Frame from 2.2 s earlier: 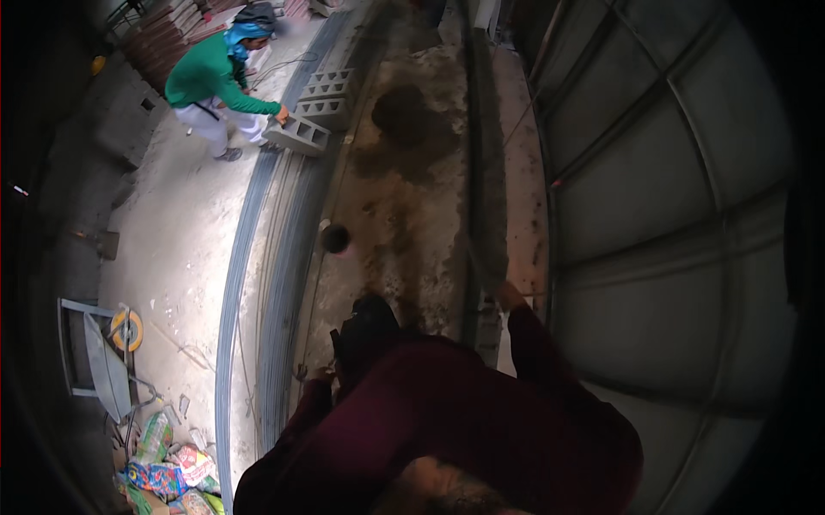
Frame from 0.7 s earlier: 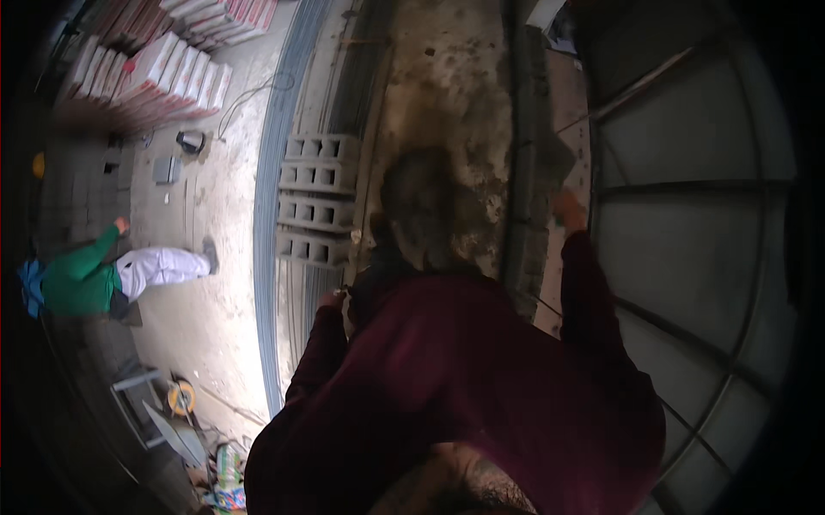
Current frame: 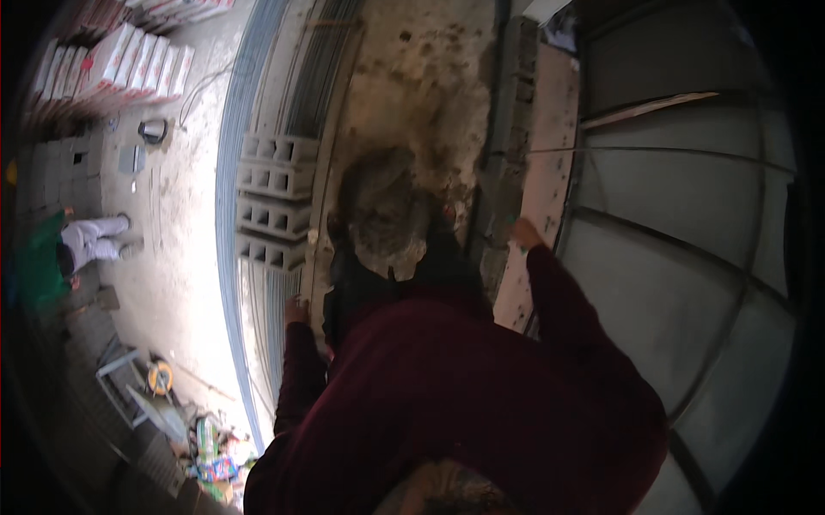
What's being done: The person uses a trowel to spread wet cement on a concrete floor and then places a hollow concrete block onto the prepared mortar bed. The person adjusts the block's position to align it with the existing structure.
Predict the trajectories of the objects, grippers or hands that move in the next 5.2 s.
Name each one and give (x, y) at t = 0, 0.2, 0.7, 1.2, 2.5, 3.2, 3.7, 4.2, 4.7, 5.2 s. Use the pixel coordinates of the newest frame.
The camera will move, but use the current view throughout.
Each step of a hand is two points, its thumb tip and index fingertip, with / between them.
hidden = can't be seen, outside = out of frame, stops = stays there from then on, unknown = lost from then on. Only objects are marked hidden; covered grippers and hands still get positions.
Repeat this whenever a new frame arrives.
green-handled trowel: (501, 216) (491, 184) (421, 245) (402, 285) (402, 242) (442, 222) (407, 238) (394, 231) (421, 275) (406, 281)
left hand: (304, 300)/(295, 294) (323, 335)/(314, 330) (345, 281)/(342, 275) (393, 348)/(393, 345) (411, 340)/(412, 334) (404, 333)/(407, 331) (402, 328)/(406, 327) (415, 320)/(419, 319) (420, 331)/(424, 328) (418, 333)/(421, 330)
right hand: (505, 229)/(513, 232) (490, 201)/(496, 209) (417, 259)/(422, 265) (392, 295)/(396, 296) (393, 248)/(394, 253) (436, 235)/(442, 236) (400, 248)/(407, 249) (399, 238)/(407, 238) (429, 280)/(440, 276) (414, 280)/(425, 274)

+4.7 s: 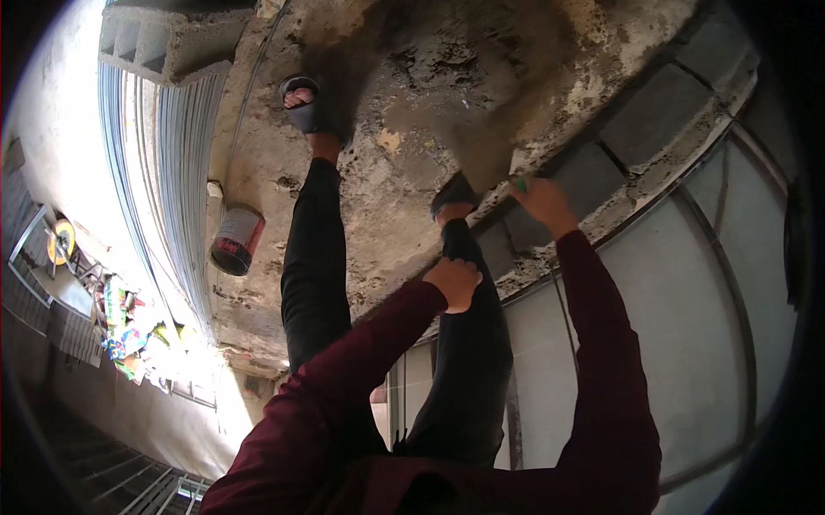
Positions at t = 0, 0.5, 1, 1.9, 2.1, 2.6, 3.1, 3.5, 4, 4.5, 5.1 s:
green-handled trowel: (494, 165) (448, 154) (446, 81) (356, 59) outside (482, 10) (359, 75) (388, 18) (515, 60) (508, 94) (522, 138)
left hand: (460, 291)/(466, 283) (452, 291)/(458, 282) (456, 288)/(463, 279) (472, 267)/(481, 253) (463, 264)/(473, 251) (464, 272)/(471, 264) (471, 265)/(482, 246) (448, 275)/(457, 266) (440, 276)/(447, 268) (441, 275)/(448, 268) (437, 290)/(439, 286)
right hand: (511, 187)/(526, 186) (468, 163)/(490, 159) (453, 107)/(475, 114) (360, 84)/(374, 88) (363, 7)/(371, 19) (476, 24)/(482, 35) (374, 99)/(388, 100) (392, 43)/(401, 59) (512, 88)/(501, 100) (516, 110)/(528, 135) (526, 171)/(533, 167)

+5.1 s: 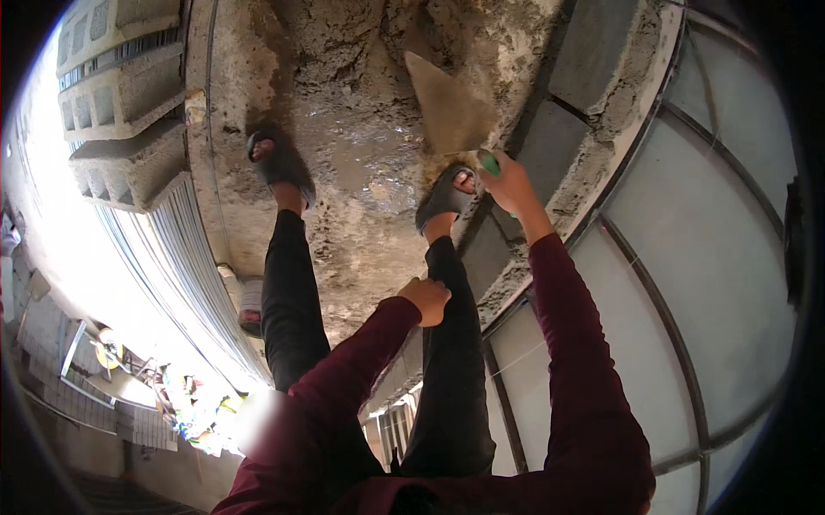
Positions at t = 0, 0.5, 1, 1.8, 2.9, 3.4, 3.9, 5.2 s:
green-handled trowel: (465, 131) (474, 65) (469, 148) (428, 123) (412, 128) (414, 89) (485, 121) (506, 158)
left hand: (431, 307)/(434, 303) (417, 316)/(423, 310) (412, 315)/(418, 310) (410, 315)/(418, 309) (405, 313)/(413, 307) (407, 322)/(415, 316) (418, 305)/(419, 301) (418, 303)/(419, 299)
right hand: (480, 164)/(489, 155) (464, 89)/(477, 103) (450, 163)/(453, 175) (408, 143)/(420, 144) (412, 152)/(410, 170) (400, 104)/(406, 111) (479, 161)/(493, 174) (487, 183)/(489, 188)

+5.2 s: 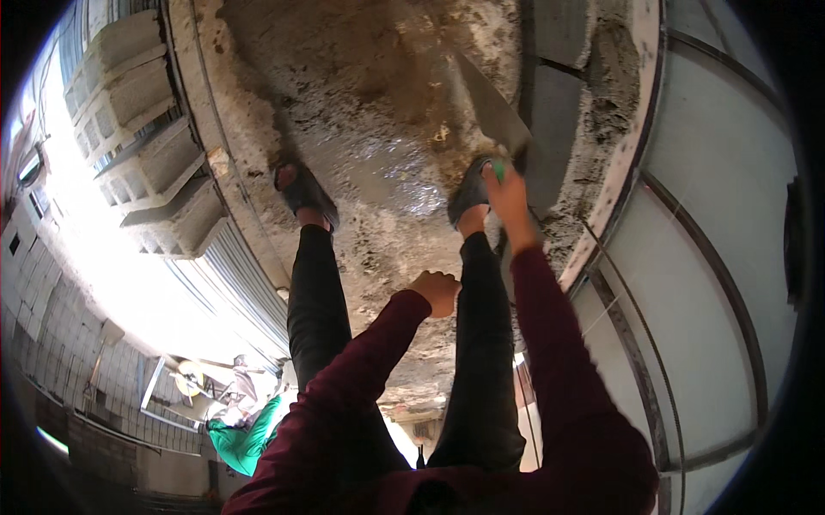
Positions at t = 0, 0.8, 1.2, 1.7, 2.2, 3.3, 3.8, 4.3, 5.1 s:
green-handled trowel: (503, 136) (379, 165) (372, 145) (569, 199) (582, 214) (432, 169) (349, 109) (452, 154) (572, 269)
left hand: (445, 299)/(448, 295) (414, 374)/(431, 354) (398, 369)/(409, 355) (398, 339)/(401, 332) (402, 337)/(403, 331) (396, 354)/(404, 347) (408, 347)/(423, 324) (387, 333)/(390, 329) (354, 322)/(349, 317)
right hand: (489, 168)/(496, 172) (366, 186)/(375, 184) (365, 168)/(370, 177) (549, 221)/(546, 227) (558, 229)/(562, 233) (414, 199)/(422, 195) (339, 127)/(343, 135) (439, 194)/(448, 205) (562, 295)/(558, 297)

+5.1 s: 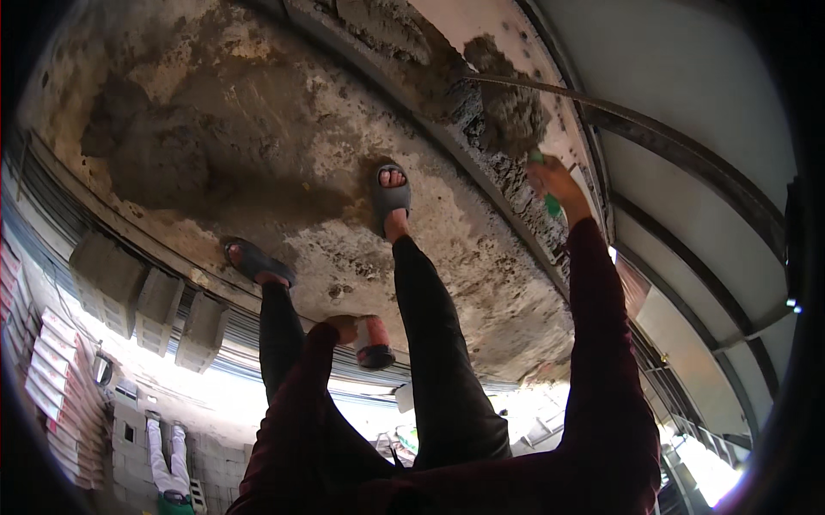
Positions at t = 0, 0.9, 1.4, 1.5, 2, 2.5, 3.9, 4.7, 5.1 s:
green-handled trowel: (518, 129) (505, 64) (380, 207) (306, 169) (259, 168) (202, 171) outside (196, 115) (226, 124)
left hand: (359, 329)/(359, 327) (364, 323)/(362, 322) (363, 341)/(370, 331) (360, 352)/(368, 342) (341, 346)/(347, 333) (322, 343)/(325, 310) (318, 242)/(324, 230) (299, 246)/(297, 232) (307, 260)/(307, 247)
right hand: (532, 165)/(532, 170) (508, 109)/(520, 104) (377, 234)/(382, 229) (315, 198)/(327, 189) (266, 191)/(271, 180) (211, 183)/(217, 184) outside (211, 120)/(217, 106) (240, 142)/(252, 134)

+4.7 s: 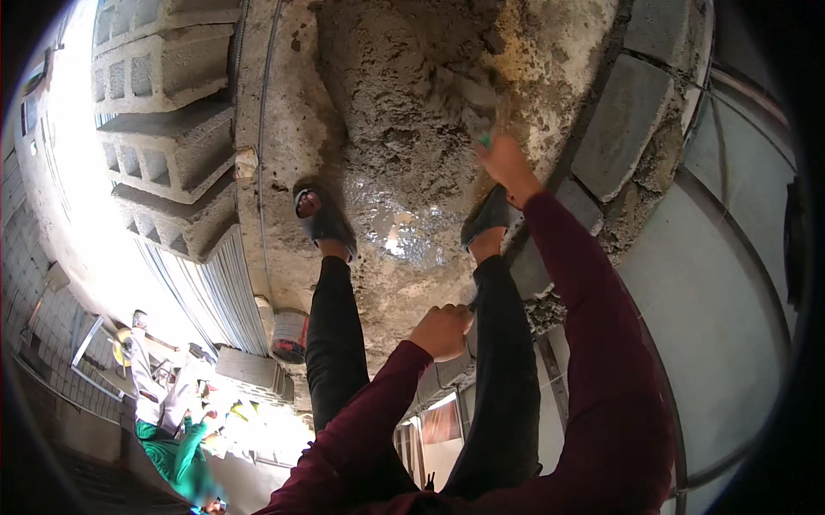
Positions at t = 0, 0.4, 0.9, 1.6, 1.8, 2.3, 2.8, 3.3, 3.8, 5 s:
green-handled trowel: (476, 113) (456, 133) (430, 158) (490, 147) (574, 167) (692, 158) (691, 141) (658, 168) (488, 159) (392, 205)
left hand: (457, 337)/(463, 327) (456, 351)/(461, 343) (438, 361)/(445, 346) (434, 337)/(435, 325) (413, 337)/(410, 327) (387, 331)/(382, 326) (419, 327)/(411, 325) (417, 337)/(413, 327) (423, 354)/(426, 347) (433, 371)/(442, 363)
right hand: (481, 144)/(492, 143) (447, 162)/(456, 168) (422, 183)/(425, 190) (487, 184)/(498, 200) (568, 200)/(574, 219) (680, 172)/(677, 182) (675, 143)/(671, 153) (633, 177)/(625, 186) (467, 181)/(475, 186) (408, 226)/(423, 222)

